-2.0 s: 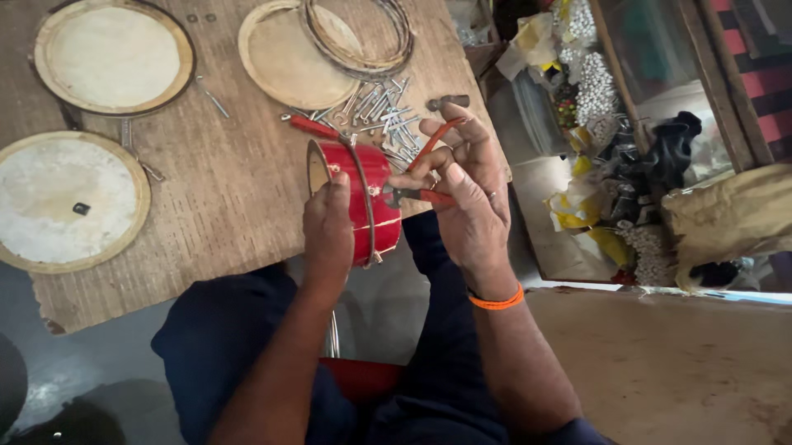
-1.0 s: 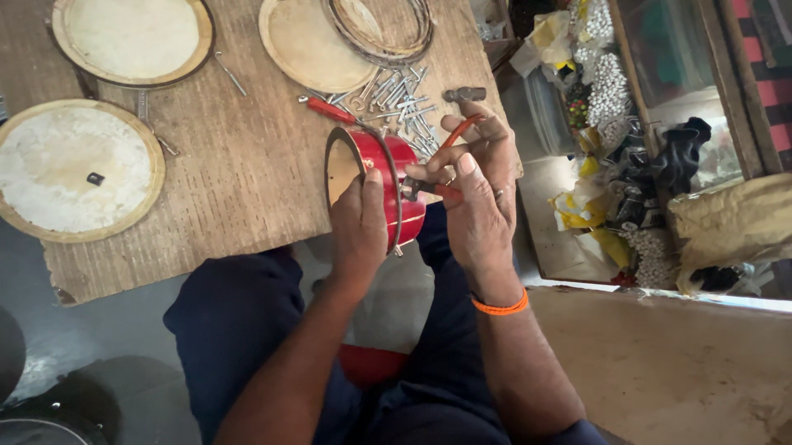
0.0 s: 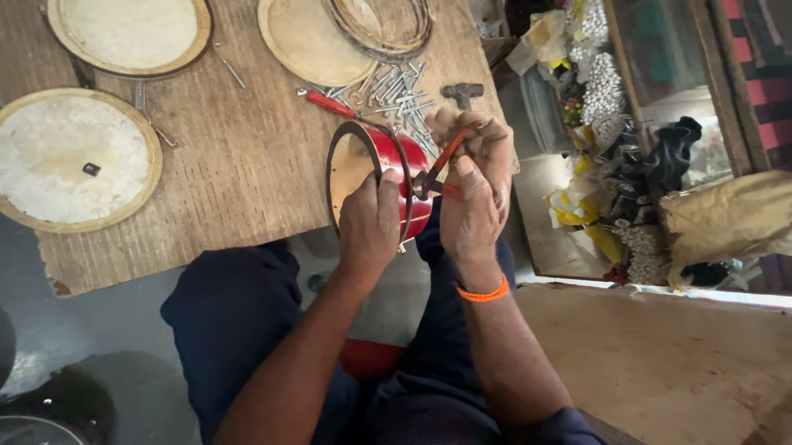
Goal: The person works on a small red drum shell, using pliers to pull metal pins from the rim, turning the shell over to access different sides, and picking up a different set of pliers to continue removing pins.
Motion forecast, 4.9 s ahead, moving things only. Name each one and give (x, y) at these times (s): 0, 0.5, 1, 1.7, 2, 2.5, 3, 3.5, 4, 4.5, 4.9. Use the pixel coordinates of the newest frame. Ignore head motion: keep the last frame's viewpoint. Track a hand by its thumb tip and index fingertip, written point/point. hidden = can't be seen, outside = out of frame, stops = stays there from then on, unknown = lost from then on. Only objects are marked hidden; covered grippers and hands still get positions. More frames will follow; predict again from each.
small red drum shell: (379, 183) (383, 194) (385, 216) (369, 204) (372, 202) (374, 201) (373, 202) (375, 203) (370, 207) (369, 212) (362, 211)
orange-handled pincer pliers: (445, 172) (452, 189) (455, 222) (471, 206) (455, 206) (446, 205) (446, 203) (448, 202) (440, 210) (427, 210) (456, 225)
left hand: (391, 173)/(399, 179) (383, 183)/(391, 195) (374, 198)/(384, 214) (359, 191)/(371, 196) (364, 189)/(380, 195) (370, 189)/(384, 198) (375, 195)/(388, 201) (379, 200)/(390, 206) (370, 200)/(380, 215) (354, 198)/(373, 208) (349, 198)/(362, 203)
right hand: (464, 166)/(467, 122) (485, 175)/(475, 147) (484, 218)/(449, 179) (553, 194)/(530, 146) (525, 202)/(501, 154) (514, 208)/(495, 160) (506, 192)/(488, 141) (489, 173)/(480, 144) (472, 192)/(460, 167) (448, 202)/(426, 159) (526, 189)/(491, 153)

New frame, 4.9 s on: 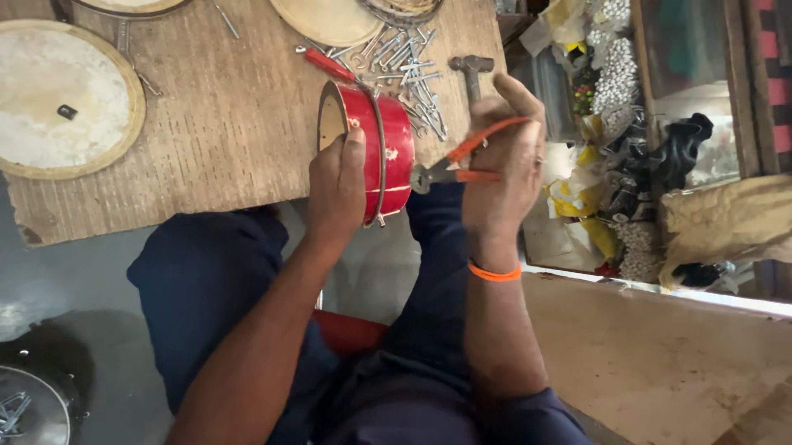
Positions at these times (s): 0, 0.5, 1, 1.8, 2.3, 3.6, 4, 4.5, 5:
small red drum shell: (366, 152) (363, 147) (360, 148) (359, 146) (357, 141) (355, 138) (359, 141) stops
orange-handled pincer pliers: (464, 163) (466, 148) (476, 192) (438, 136) (424, 134) (427, 137) (416, 142) (426, 147) (431, 149)
left hand: (354, 135)/(367, 146) (350, 128)/(367, 139) (350, 122)/(369, 129) (360, 124)/(373, 136) (386, 148)/(384, 135) (396, 176)/(376, 137) (397, 175)/(376, 144) (402, 179)/(377, 143) (403, 182)/(376, 147)
right hand: (540, 123)/(505, 90) (555, 138)/(521, 95) (520, 150)/(458, 154) (496, 159)/(463, 145) (457, 157)/(430, 152) (469, 151)/(472, 117) (445, 154)/(456, 97) (447, 143)/(436, 119) (444, 130)/(434, 120)

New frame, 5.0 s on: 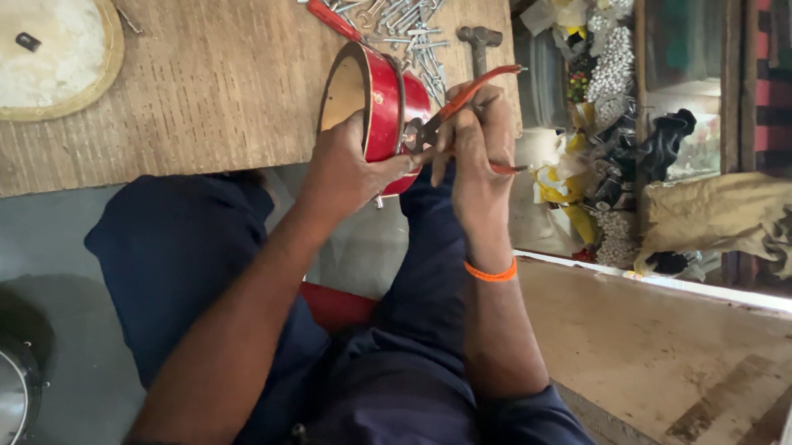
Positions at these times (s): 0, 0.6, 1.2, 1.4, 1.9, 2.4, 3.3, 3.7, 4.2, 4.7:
orange-handled pincer pliers: (452, 127) (443, 123) (448, 120) (450, 118) (445, 117) (446, 118) (437, 110) (442, 112) (449, 112) (435, 108)
left hand: (417, 160)/(389, 122) (412, 171)/(417, 105) (418, 151)/(422, 108) (419, 149)/(424, 106) (419, 146)/(426, 96) (420, 150)/(423, 81) (421, 147)/(422, 79) (423, 146)/(424, 90) (425, 147)/(426, 94) (423, 146)/(411, 88)
right hand: (468, 108)/(456, 97) (458, 110)/(447, 91) (456, 106)/(477, 58) (494, 84)/(486, 70) (505, 112)/(488, 68) (507, 115)/(486, 71) (506, 101)/(468, 65) (496, 88)/(477, 59) (507, 85)/(495, 87) (503, 107)/(489, 70)

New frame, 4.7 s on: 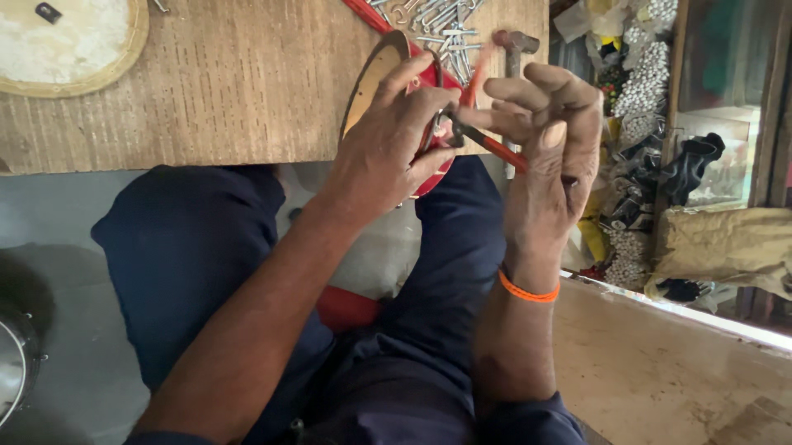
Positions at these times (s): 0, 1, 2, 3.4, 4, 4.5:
orange-handled pincer pliers: (479, 119) (483, 123) (479, 123) (482, 136) (504, 122) (502, 120)
left hand: (451, 155)/(449, 95) (452, 155)/(461, 105) (453, 159)/(454, 114) (442, 174)/(457, 93) (424, 96)/(433, 126) (421, 89)/(425, 129)
right hand: (554, 126)/(538, 86) (524, 149)/(560, 65) (529, 124)/(527, 80) (506, 112)/(525, 109) (562, 100)/(574, 51) (533, 111)/(526, 85)

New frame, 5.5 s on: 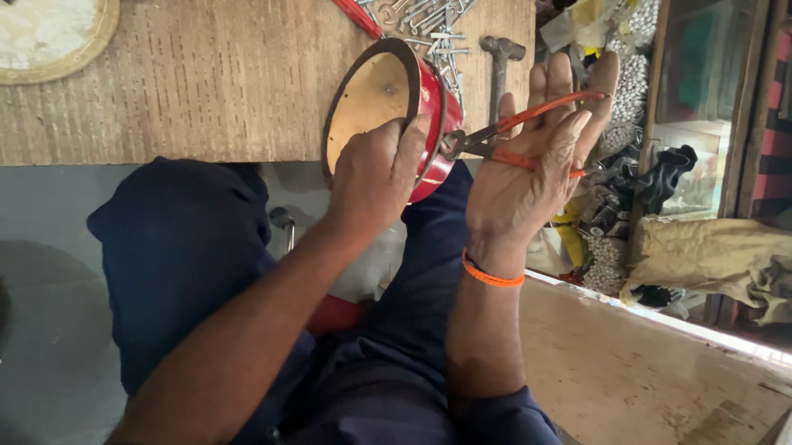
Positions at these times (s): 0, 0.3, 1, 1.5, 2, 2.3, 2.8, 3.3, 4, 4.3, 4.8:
small red drum shell: (392, 122) (390, 118) (395, 112) (379, 122) (371, 113) (373, 108) (375, 106) (383, 109) (361, 97) stops
orange-handled pincer pliers: (501, 140) (497, 136) (494, 104) (479, 133) (469, 119) (473, 122) (471, 119) (482, 124) (477, 156) (456, 149) (472, 131)
left hand: (421, 122)/(417, 149) (424, 128)/(418, 152) (404, 100)/(400, 135) (395, 110)/(400, 130) (392, 105)/(397, 121) (393, 106)/(399, 121) (393, 101)/(399, 117) (395, 100)/(395, 125) (359, 80)/(382, 95) (360, 83)/(381, 91) (365, 85)/(385, 91)
right hand: (586, 125)/(610, 79) (577, 120)/(588, 81) (531, 83)/(522, 56) (557, 120)/(591, 66) (536, 114)/(572, 60) (528, 103)/(549, 59) (522, 96)/(547, 49) (518, 108)/(519, 80) (561, 133)/(526, 82) (542, 133)/(499, 82) (510, 118)/(527, 64)

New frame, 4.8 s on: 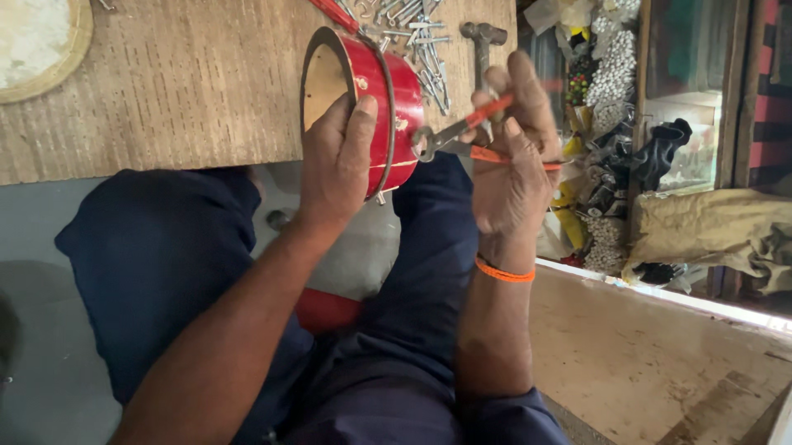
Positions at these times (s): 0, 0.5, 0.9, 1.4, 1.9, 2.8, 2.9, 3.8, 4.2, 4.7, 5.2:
orange-handled pincer pliers: (474, 135) (468, 121) (453, 124) (452, 117) (454, 112) (445, 118) (444, 117) (464, 111) (458, 120) (464, 112) (458, 116)
left hand: (366, 98)/(384, 100) (373, 106)/(390, 103) (372, 103)/(393, 103) (372, 104)/(392, 105) (374, 100)/(390, 103) (414, 154)/(394, 104) (412, 157)/(366, 104) (438, 151)/(431, 106) (435, 153)/(429, 107) (436, 174)/(392, 62) (372, 94)/(388, 121)
right hand: (512, 122)/(524, 65) (495, 108)/(523, 47) (485, 118)/(502, 55) (497, 104)/(497, 39) (501, 97)/(497, 35) (498, 86)/(463, 44) (500, 85)/(460, 43) (544, 94)/(561, 71) (539, 71)/(517, 47) (513, 111)/(526, 24) (516, 124)/(535, 47)

